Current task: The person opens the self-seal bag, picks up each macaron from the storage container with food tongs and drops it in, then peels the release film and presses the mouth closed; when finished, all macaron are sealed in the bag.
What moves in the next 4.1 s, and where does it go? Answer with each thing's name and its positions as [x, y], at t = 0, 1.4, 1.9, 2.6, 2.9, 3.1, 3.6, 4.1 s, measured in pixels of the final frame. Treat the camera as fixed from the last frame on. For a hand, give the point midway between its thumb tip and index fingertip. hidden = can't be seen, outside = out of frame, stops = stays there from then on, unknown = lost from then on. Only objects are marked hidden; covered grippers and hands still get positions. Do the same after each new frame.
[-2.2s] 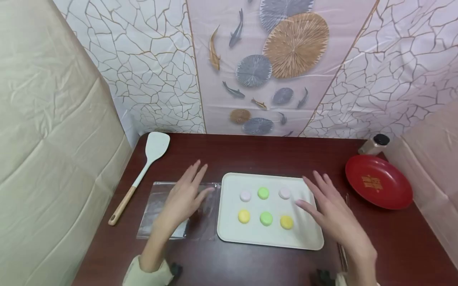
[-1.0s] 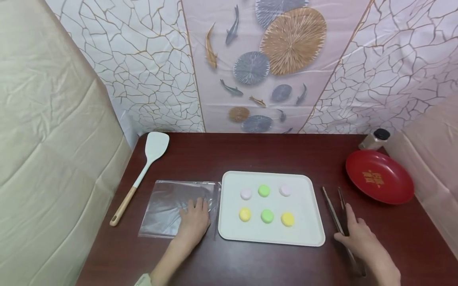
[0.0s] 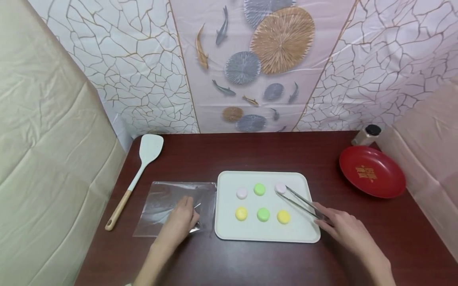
metal food tongs: [309, 207] [207, 214] [192, 210] [185, 213] [189, 212] [191, 214] [228, 220] [301, 218]
pale pink macaron: [281, 188] hidden [158, 207] [150, 214] stops
left hand: [197, 211] [194, 211] [194, 211] [189, 209] [193, 201] [196, 202] stops
right hand: [316, 214] [216, 214] [200, 209] [196, 214] [197, 211] [199, 213] [243, 218] [312, 225]

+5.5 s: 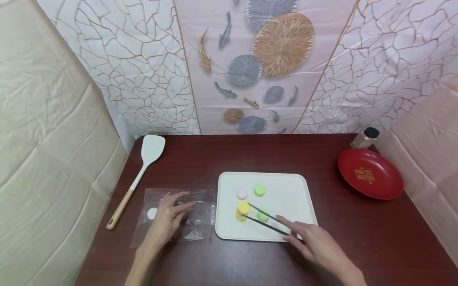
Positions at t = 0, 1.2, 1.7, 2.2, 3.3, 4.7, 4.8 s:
metal food tongs: [274, 223] [208, 214] [197, 211] [191, 212] [253, 215] [289, 226] [284, 224]
yellow macaron: [244, 207] [177, 203] [164, 199] [157, 197] stops
green macaron: [263, 215] [263, 215] [263, 215] [263, 215] [263, 215] [259, 214] [253, 213]
right hand: [283, 228] [213, 213] [202, 212] [196, 212] [262, 217] [301, 230] [296, 229]

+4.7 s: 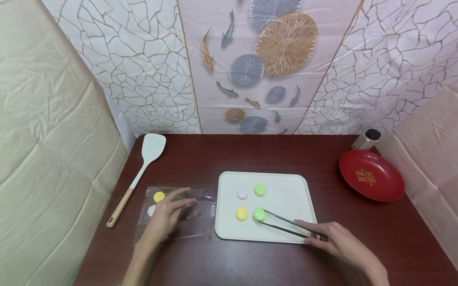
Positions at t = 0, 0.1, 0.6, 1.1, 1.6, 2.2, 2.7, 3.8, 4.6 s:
metal food tongs: [290, 226] [285, 225] [246, 221] [214, 217] [205, 217] [207, 217] [265, 209] [287, 208] [238, 225]
green macaron: [260, 214] [254, 213] [214, 211] [185, 211] hidden hidden [173, 212] stops
green macaron: [260, 190] [260, 190] [260, 190] [260, 190] [260, 190] [260, 190] [260, 190] [260, 190] [206, 214]
right hand: [301, 231] [296, 230] [255, 223] [223, 219] [207, 217] [212, 218] [273, 213] [293, 212] [245, 227]

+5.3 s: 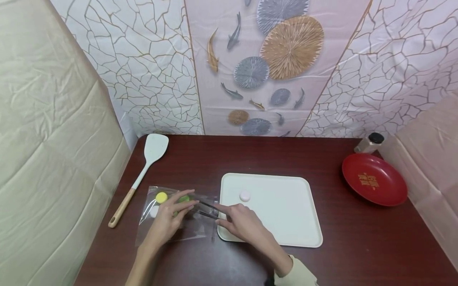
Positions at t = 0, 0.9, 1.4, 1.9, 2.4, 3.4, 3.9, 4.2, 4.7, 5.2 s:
metal food tongs: [213, 212] [211, 209] [260, 214] [276, 229] [273, 229] [223, 220] [215, 218] [216, 218] [254, 209] [277, 210]
green macaron: [185, 200] [174, 196] stops
yellow macaron: [245, 214] [245, 214] [245, 214] [245, 214] [243, 214] [194, 211] [188, 212] stops
right hand: [218, 211] [217, 210] [266, 218] [283, 234] [280, 233] [230, 219] [224, 218] [224, 218] [260, 211] [283, 213]

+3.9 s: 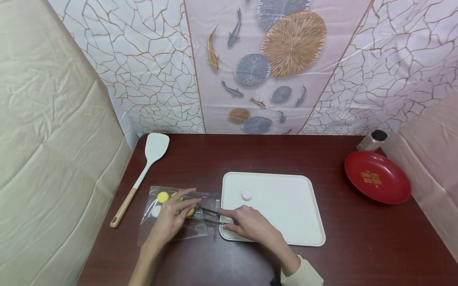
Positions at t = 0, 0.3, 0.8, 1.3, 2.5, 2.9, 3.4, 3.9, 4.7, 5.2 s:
metal food tongs: [217, 218] [218, 218] [256, 208] [280, 209] [259, 216] [234, 214] [222, 209] [222, 210] [346, 218] [342, 224]
pale pink macaron: [246, 194] [246, 194] [246, 194] [246, 194] [225, 204] [203, 205] [192, 197] stops
left hand: [203, 202] [203, 202] [203, 202] [204, 202] [203, 202] [203, 202] [203, 203] [204, 201] [208, 198] [206, 190]
right hand: [225, 217] [226, 218] [262, 210] [285, 212] [264, 217] [240, 214] [226, 208] [228, 209] [350, 220] [346, 234]

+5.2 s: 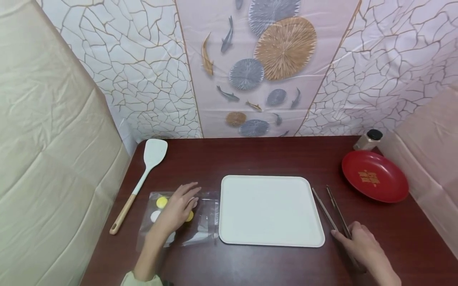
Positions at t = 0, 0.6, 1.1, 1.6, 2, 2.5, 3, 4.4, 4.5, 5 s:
clear self-seal plastic bag: [179, 219] [179, 219] [179, 219] [179, 219] [179, 219] [179, 218] [179, 219] [191, 207] [189, 203] [190, 201]
pale pink macaron: [155, 216] [155, 216] [155, 216] [155, 216] [155, 216] [155, 216] [156, 218] [190, 224] [194, 218] [195, 223]
yellow macaron: [162, 202] [162, 202] [162, 202] [162, 202] [162, 202] [162, 202] [161, 204] [177, 225] [178, 220] [178, 219]
green macaron: hidden hidden hidden hidden hidden hidden hidden [193, 215] [195, 216] [207, 221]
green macaron: [174, 200] [174, 200] [174, 200] [174, 200] [173, 200] [173, 201] [173, 201] [181, 219] [183, 216] [189, 216]
yellow macaron: [189, 216] [189, 216] [189, 216] [189, 216] [189, 216] [189, 216] [188, 215] [198, 207] [199, 204] [205, 213]
pale pink macaron: [193, 202] [193, 202] [193, 202] [193, 202] [193, 202] [193, 202] hidden [184, 209] [185, 207] [197, 213]
left hand: [204, 193] [210, 192] [213, 195] [209, 191] [209, 189] [211, 190] [208, 193] [180, 185] [177, 185] [174, 188]
right hand: [345, 234] [303, 215] [210, 258] [201, 240] [199, 245] [204, 239] [201, 237] [223, 195] stops

